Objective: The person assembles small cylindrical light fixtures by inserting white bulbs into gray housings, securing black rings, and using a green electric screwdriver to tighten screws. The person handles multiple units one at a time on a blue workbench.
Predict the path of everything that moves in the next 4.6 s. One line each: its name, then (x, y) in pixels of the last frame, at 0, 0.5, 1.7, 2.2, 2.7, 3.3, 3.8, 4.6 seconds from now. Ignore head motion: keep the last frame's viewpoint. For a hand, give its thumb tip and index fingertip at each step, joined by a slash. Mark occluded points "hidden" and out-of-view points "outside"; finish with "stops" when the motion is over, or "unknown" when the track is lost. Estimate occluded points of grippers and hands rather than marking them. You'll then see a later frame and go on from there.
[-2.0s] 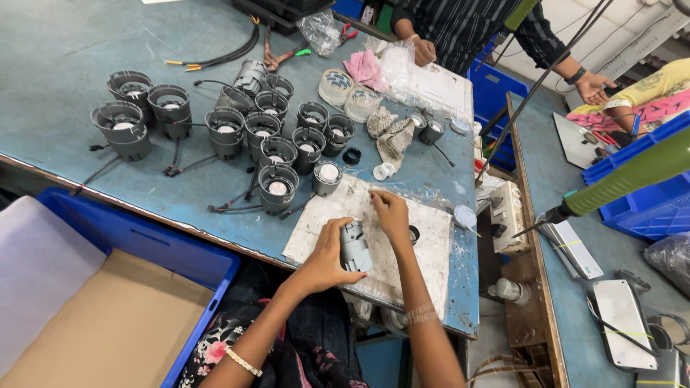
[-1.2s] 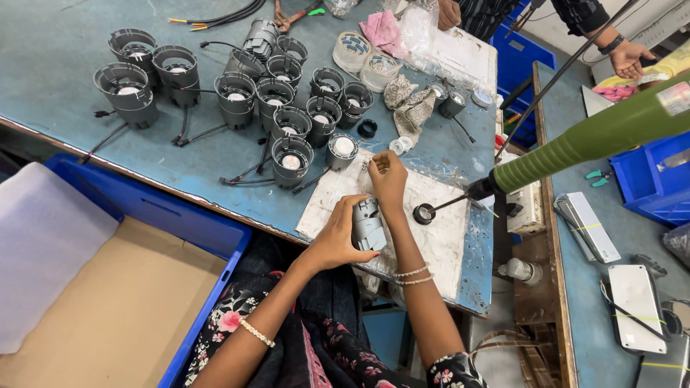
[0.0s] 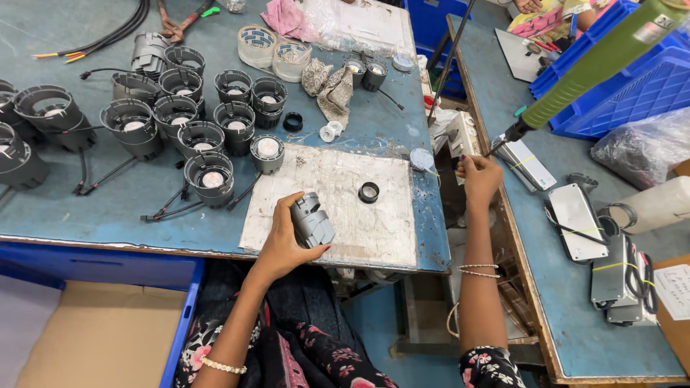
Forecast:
green electric screwdriver: (595, 67) (551, 62) hidden (497, 89) (415, 77) (402, 97) (395, 100) (367, 84)
left hand: (327, 247)/(301, 192) (326, 247)/(299, 191) (326, 248)/(301, 193) (330, 247)/(305, 191) (335, 245)/(306, 191) (317, 222)/(317, 199) (312, 219)/(312, 212) (319, 233)/(311, 226)
right hand: (465, 155)/(463, 156) (418, 166)/(418, 168) (415, 193)/(425, 175) (567, 90)/(501, 90) (457, 114)/(371, 120) (450, 127)/(370, 133) (445, 128)/(362, 136) (407, 119)/(332, 142)

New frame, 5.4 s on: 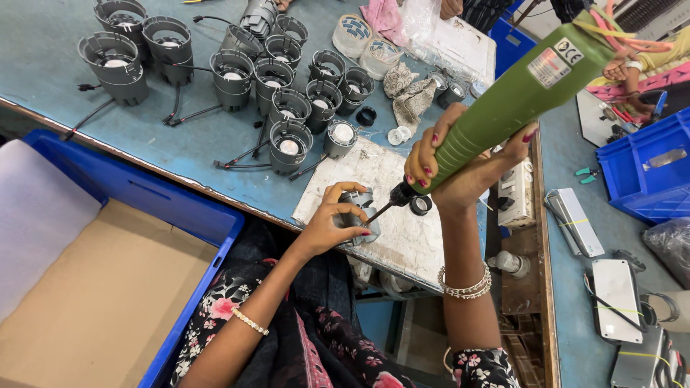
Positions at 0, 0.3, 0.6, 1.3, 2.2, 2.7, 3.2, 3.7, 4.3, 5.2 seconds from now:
gray cylindrical fixture housing: (358, 216) (358, 215) (360, 217) (366, 218) (374, 216) stops
green electric screwdriver: (505, 108) (508, 109) (510, 113) (535, 112) (531, 128) (521, 117) (516, 114) (519, 97) (519, 118) (506, 115)
left hand: (367, 236)/(363, 224) (365, 231)/(365, 220) (366, 227)/(366, 217) (379, 251)/(365, 185) (386, 245)/(376, 184) stops
right hand: (542, 146)/(442, 150) (545, 148)/(445, 149) (544, 155)/(448, 149) (560, 160)/(466, 146) (553, 167)/(467, 152) (540, 161)/(457, 146) (535, 159)/(451, 141) (530, 121)/(465, 124) (544, 163)/(462, 141) (535, 147)/(452, 141)

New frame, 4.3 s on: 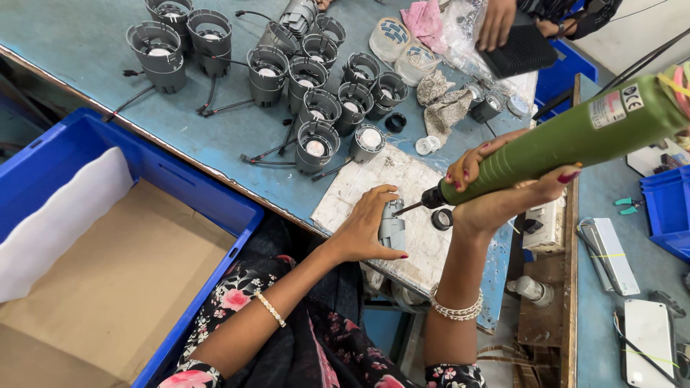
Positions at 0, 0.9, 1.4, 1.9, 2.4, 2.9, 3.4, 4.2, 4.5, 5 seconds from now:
gray cylindrical fixture housing: (391, 225) (392, 226) (391, 226) (390, 226) (339, 229) (234, 112) stops
green electric screwdriver: (555, 142) (543, 139) (545, 141) (596, 150) (665, 216) stops
left hand: (404, 255)/(396, 195) (403, 256)/(395, 195) (402, 254)/(395, 193) (401, 242)/(390, 200) (328, 218)/(329, 207) (244, 109)/(227, 109) (300, 150)/(277, 103) outside outside (678, 145)/(682, 112)
right hand: (579, 193)/(491, 160) (571, 175)/(479, 159) (560, 180)/(471, 160) (624, 206)/(530, 183) (660, 305)/(648, 281) (436, 234)/(433, 236) (436, 241)/(430, 243) (422, 238)/(421, 239) (411, 236)/(413, 241) (422, 240)/(424, 244)

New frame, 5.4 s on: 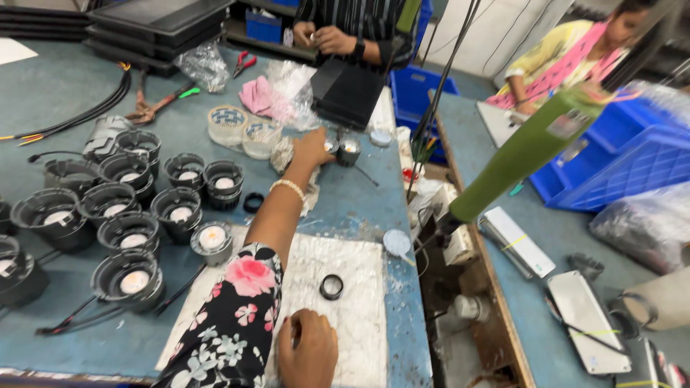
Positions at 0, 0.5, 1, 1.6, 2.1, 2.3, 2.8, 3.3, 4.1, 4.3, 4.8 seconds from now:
small dark cylindrical LED module: (329, 145) (320, 33) outside (205, 380) (194, 381) (190, 385) (188, 387) (182, 387) (187, 383) stops
white bulb lens: (276, 207) (276, 207) (276, 207) (267, 211) (241, 354) (247, 357) (242, 352) (233, 365) stops
left hand: (337, 162)/(324, 131) (345, 41)/(307, 9) outside/(196, 363) outside/(231, 338) outside/(226, 338) outside/(225, 340) outside/(224, 342) outside/(222, 338) outside/(225, 333) stops
right hand: (287, 320)/(292, 326) (283, 323)/(288, 330) (293, 300)/(299, 282) (271, 220)/(253, 205) (231, 368)/(228, 341) (242, 369)/(239, 341) (240, 378)/(241, 335) (222, 387)/(228, 352) (224, 382)/(227, 354) stops

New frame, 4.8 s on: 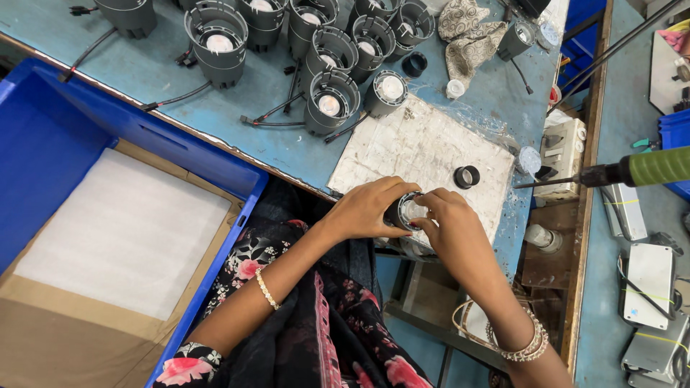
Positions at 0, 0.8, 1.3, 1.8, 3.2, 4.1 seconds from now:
black plastic ring: (415, 64) (415, 64) (415, 64) (415, 64) (415, 66) (420, 202)
right hand: (415, 222)/(418, 202) (415, 221)/(416, 201) (418, 214)/(421, 196) (445, 127)/(450, 125) (411, 71)/(428, 55) (422, 216)/(427, 188)

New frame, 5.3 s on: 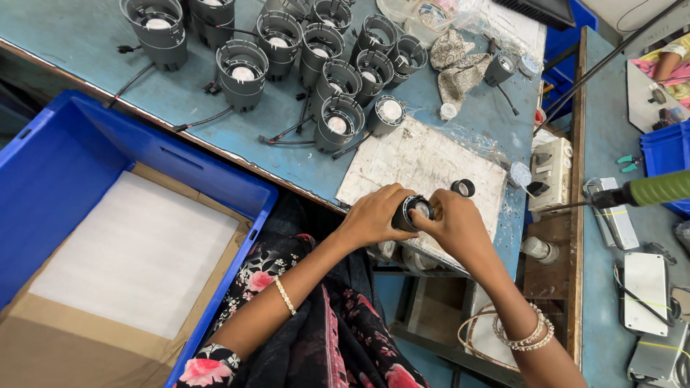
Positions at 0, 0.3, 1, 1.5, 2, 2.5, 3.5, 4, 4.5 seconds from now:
right hand: (413, 216)/(434, 213) (412, 218)/(430, 207) (409, 216)/(436, 215) (415, 224)/(421, 197) (411, 214)/(439, 218) (410, 216)/(435, 215) (412, 224)/(423, 205) stops

